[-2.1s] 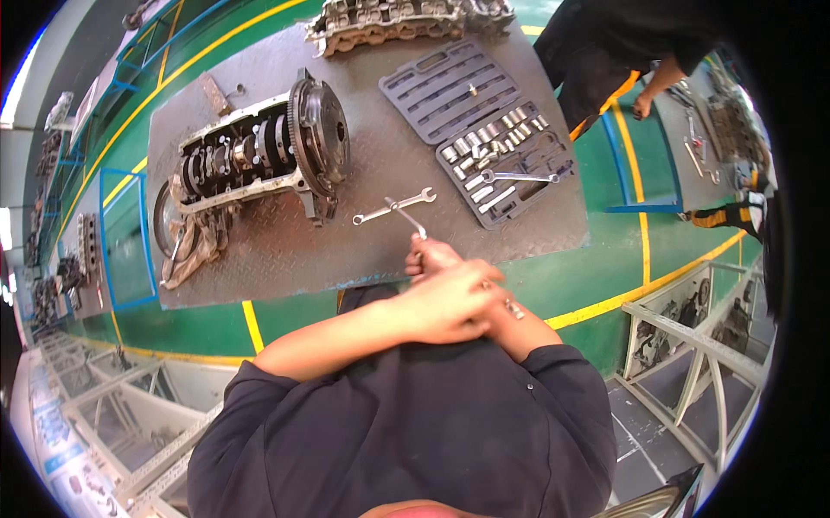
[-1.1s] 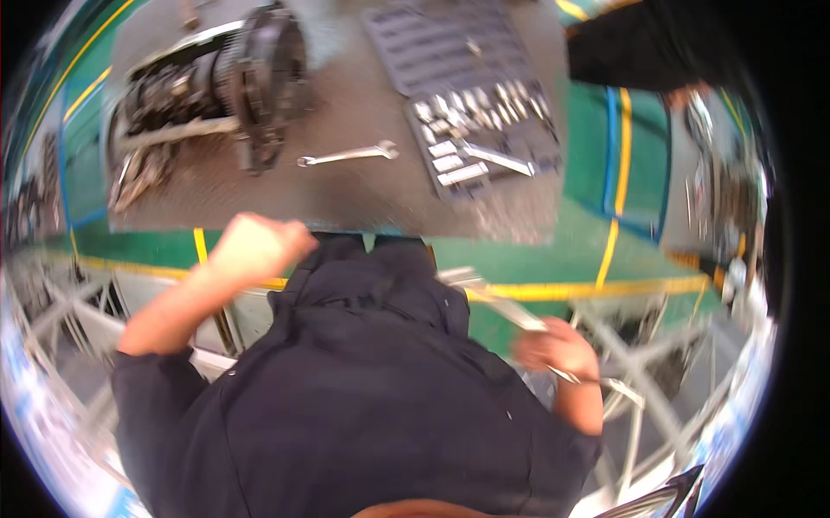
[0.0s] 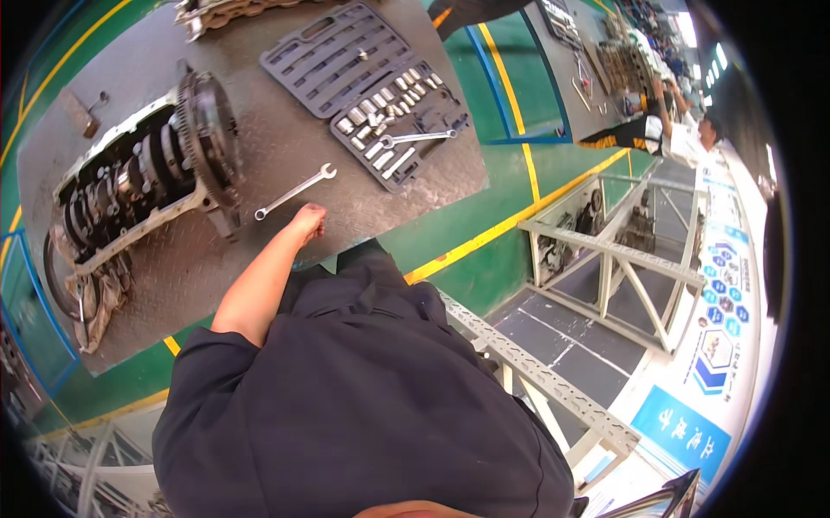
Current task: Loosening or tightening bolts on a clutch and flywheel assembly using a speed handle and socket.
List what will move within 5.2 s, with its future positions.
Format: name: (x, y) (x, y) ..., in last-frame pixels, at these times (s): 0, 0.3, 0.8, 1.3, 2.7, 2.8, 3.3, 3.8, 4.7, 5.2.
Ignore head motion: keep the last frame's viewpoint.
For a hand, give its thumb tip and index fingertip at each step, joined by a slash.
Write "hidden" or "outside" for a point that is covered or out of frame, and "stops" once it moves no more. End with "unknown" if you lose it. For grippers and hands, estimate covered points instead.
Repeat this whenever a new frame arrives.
chrome speed handle: (499, 269) (499, 287) (497, 311) (503, 289) hidden hidden hidden (493, 287) (442, 159) (432, 140)
chrome socket: hidden hidden hidden (372, 122) (209, 121) (212, 118) (393, 132) hidden hidden hidden
left hand: (327, 205)/(327, 206) (384, 152)/(378, 145) (371, 121)/(368, 113) (376, 125)/(371, 114) (209, 111)/(213, 109) (218, 107)/(220, 106) (406, 148)/(395, 145) (392, 118)/(387, 105) (388, 114)/(381, 110) (373, 141)/(358, 128)
right hand: (455, 305)/(457, 325) (461, 301)/(463, 319) (478, 283)/(478, 297) (482, 256)/(488, 274) (483, 259)/(487, 257) (481, 261)/(485, 256) (477, 256)/(481, 274) (493, 268)/(497, 283) (454, 115)/(450, 132) (389, 140)/(386, 125)

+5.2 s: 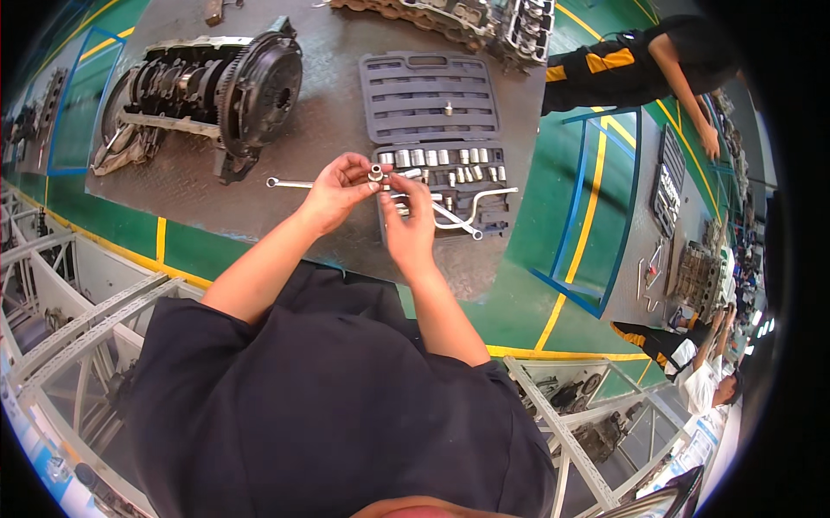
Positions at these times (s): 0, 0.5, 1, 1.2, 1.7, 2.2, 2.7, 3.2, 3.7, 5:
small chrome socket with adapter: (449, 109) (449, 109) (449, 109) (449, 109) (449, 109) (417, 91) (254, 87) (255, 84) hidden hidden
short chrome socket: (376, 172) (292, 130) (270, 86) (272, 88) (444, 169) hidden hidden hidden hidden hidden
left hand: (371, 181)/(368, 162) (245, 223)/(249, 210) (222, 258)/(226, 253) (223, 253)/(228, 248) (212, 272)/(217, 269) (206, 289)/(209, 288) (209, 272)/(214, 269) (217, 256)/(220, 253) (256, 92)/(271, 65) (261, 79)/(251, 71)
right hand: (392, 191)/(400, 176) (294, 120)/(292, 121) (272, 92)/(275, 77) (272, 93)/(276, 79) (432, 159)/(444, 160) (414, 96)/(418, 82) (264, 97)/(267, 81) (268, 89)/(271, 80) (264, 81)/(268, 78) (471, 196)/(467, 199)

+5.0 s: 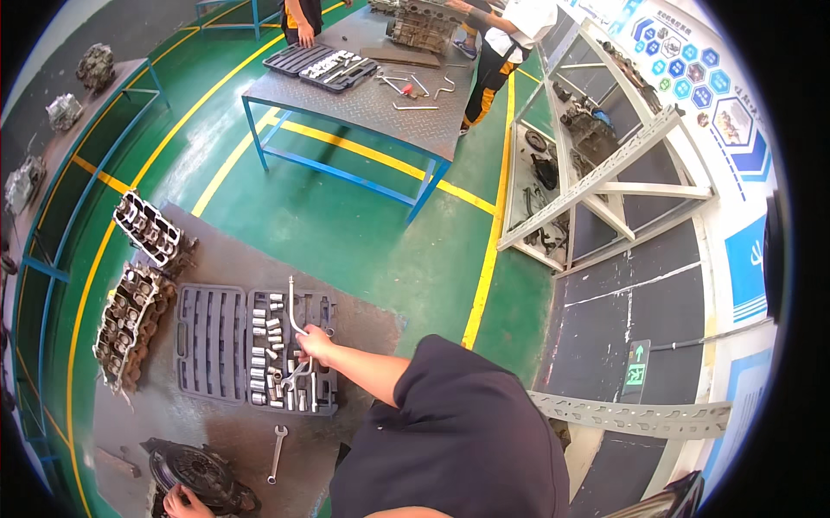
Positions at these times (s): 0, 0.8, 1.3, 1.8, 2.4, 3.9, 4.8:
chrome speed handle: (311, 350) (252, 446) (226, 467) (200, 471) (200, 470) (220, 458) (230, 431)
small chrome socket with adapter: hidden hidden (179, 499) (180, 498) (185, 489) (184, 490) (190, 472)
left hand: (182, 485)/(175, 487) (187, 486)/(175, 483) (189, 486)/(174, 479) (222, 461)/(202, 447) (216, 438)/(220, 445) (219, 442)/(218, 442) (246, 422)/(247, 426)
right hand: (296, 330)/(301, 331) (243, 449)/(251, 443) (222, 461)/(230, 451) (210, 456)/(217, 448) (214, 456)/(219, 448) (210, 390)/(217, 389) (223, 389)/(227, 375)

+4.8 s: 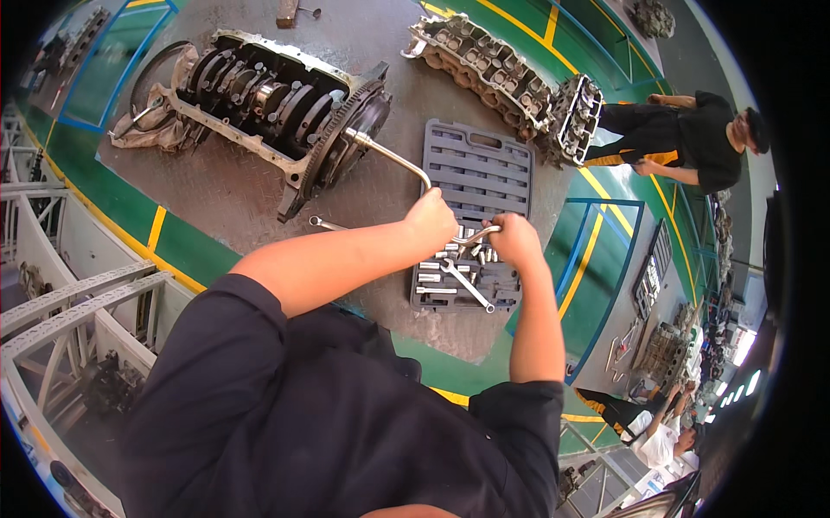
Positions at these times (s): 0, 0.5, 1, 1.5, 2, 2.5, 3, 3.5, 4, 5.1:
chrome speed handle: (444, 227) (472, 197) (492, 216) (457, 265) (453, 243) (457, 221) (461, 208) (472, 188) (462, 195) (427, 235)
small chrome socket with adapter: (357, 135) (352, 137) (436, 60) (363, 157) (356, 138) (350, 140) (350, 138) (350, 139) (358, 138) (367, 144)
left hand: (439, 235)/(431, 234) (481, 208)/(480, 203) (491, 229)/(490, 225) (469, 276)/(465, 272) (463, 253)/(459, 249) (459, 237)/(456, 235) (475, 221)/(469, 218) (489, 201)/(484, 195) (478, 208)/(472, 201) (444, 245)/(436, 234)
right hand: (486, 223)/(495, 227) (475, 237)/(482, 242) (483, 230)/(488, 237) (461, 282)/(469, 285) (484, 232)/(492, 249) (460, 253)/(465, 256) (465, 239)/(474, 243) (488, 228)/(499, 236) (475, 245)/(479, 240) (481, 248)/(483, 244)

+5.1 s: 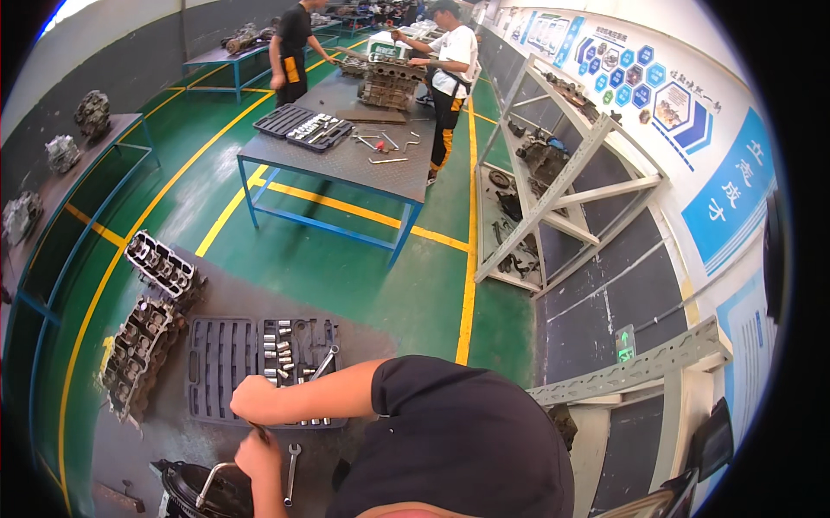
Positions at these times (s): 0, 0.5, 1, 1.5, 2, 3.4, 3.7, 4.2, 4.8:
chrome speed handle: (258, 451) (281, 452) (266, 429) (264, 424) (236, 400) (319, 397) (332, 397) (373, 381) (349, 426)
small chrome socket with adapter: (200, 501) (206, 494) (205, 485) (205, 478) (205, 464) (261, 412) (273, 408) (319, 389) (302, 462)
left hand: (266, 431)/(260, 438) (284, 448)/(284, 449) (272, 428)/(272, 427) (259, 420)/(257, 419) (242, 404)/(240, 404) (194, 502)/(191, 498) (193, 501)/(191, 495) (332, 455)/(327, 453) (330, 461)/(315, 459)
right hand: (257, 408)/(256, 404) (267, 404)/(267, 401) (243, 393)/(244, 389) (246, 396)/(245, 391) (259, 401)/(256, 396) (361, 388)/(363, 379) (376, 388)/(377, 380) (416, 376)/(418, 369) (379, 397)/(378, 391)

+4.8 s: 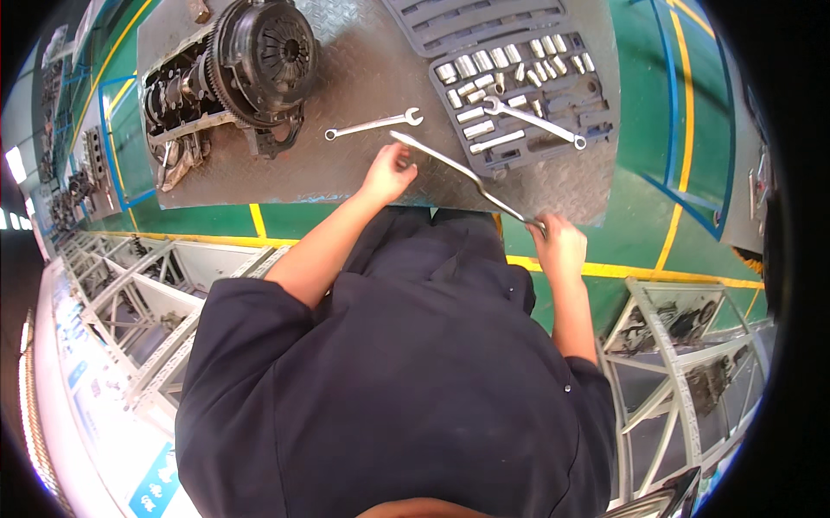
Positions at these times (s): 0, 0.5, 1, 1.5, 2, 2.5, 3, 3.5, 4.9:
chrome speed handle: (480, 186) (416, 184) (414, 155) (394, 138) (416, 111) (403, 126) (410, 86) (406, 148) (430, 116)
small chrome socket with adapter: (399, 136) (370, 106) (351, 95) (339, 85) (340, 81) (354, 72) (338, 79) (310, 100) hidden
small dark bolt: (403, 162) (428, 154) (428, 154) (428, 154) (428, 154) (428, 154) hidden hidden hidden
left hand: (416, 167)/(411, 147) (404, 150)/(399, 172) (406, 138)/(393, 159) (382, 124)/(370, 143) (405, 102)/(410, 110) (390, 96)/(382, 119) (403, 75)/(396, 89) (400, 123)/(392, 143) (408, 86)/(418, 93)
right hand: (533, 224)/(541, 220) (472, 191)/(478, 188) (469, 160)/(487, 145) (455, 139)/(469, 122) (454, 129)/(463, 128) (450, 140)/(450, 133) (464, 135)/(491, 130) (474, 120)/(486, 115) (474, 81)/(498, 89)

